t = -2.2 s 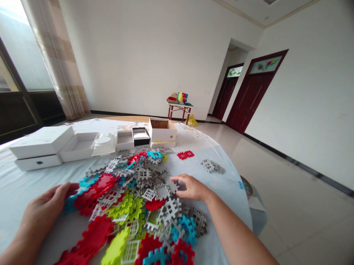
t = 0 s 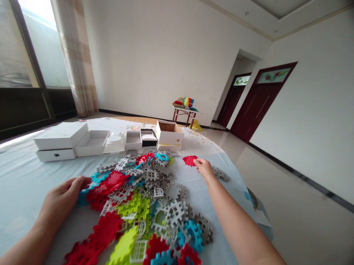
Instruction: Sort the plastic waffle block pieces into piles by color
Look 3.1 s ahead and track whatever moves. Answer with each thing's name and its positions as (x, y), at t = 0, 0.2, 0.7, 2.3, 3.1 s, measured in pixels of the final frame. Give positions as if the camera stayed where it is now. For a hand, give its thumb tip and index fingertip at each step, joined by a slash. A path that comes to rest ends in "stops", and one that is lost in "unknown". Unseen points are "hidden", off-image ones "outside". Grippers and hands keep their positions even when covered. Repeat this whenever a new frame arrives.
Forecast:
heap of mixed waffle pieces: (141, 206) (141, 206) (141, 206) (136, 220) (138, 214)
right hand: (194, 159)/(193, 160) (194, 156)/(193, 157) (188, 158)/(193, 156) outside (146, 189)/(148, 173)

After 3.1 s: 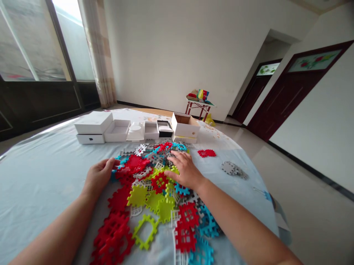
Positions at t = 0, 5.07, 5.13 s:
heap of mixed waffle pieces: (158, 195) (168, 175) (168, 175)
right hand: (166, 174)/(167, 160) (237, 161)/(235, 158) (239, 161)/(237, 158)

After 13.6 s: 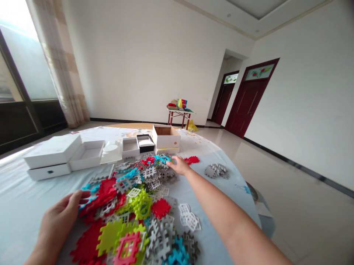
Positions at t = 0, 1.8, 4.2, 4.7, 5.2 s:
red waffle piece: hidden (187, 161) (190, 153) hidden hidden
red solid waffle piece: (161, 208) (161, 208) (188, 160) (185, 155) (187, 155)
right hand: (167, 163)/(171, 158) (185, 164)/(186, 160) (190, 164)/(188, 156) (186, 156)/(184, 150) (163, 189)/(159, 181)

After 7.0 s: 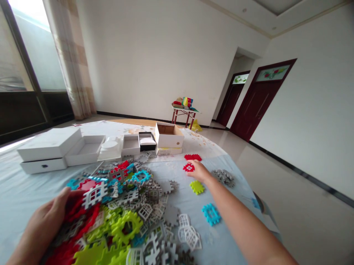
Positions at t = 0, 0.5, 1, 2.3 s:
red square lattice waffle piece: (189, 168) (195, 163) (191, 158) (186, 164)
right hand: (188, 174)/(187, 161) (195, 167)/(195, 160) (191, 159)/(195, 155) outside

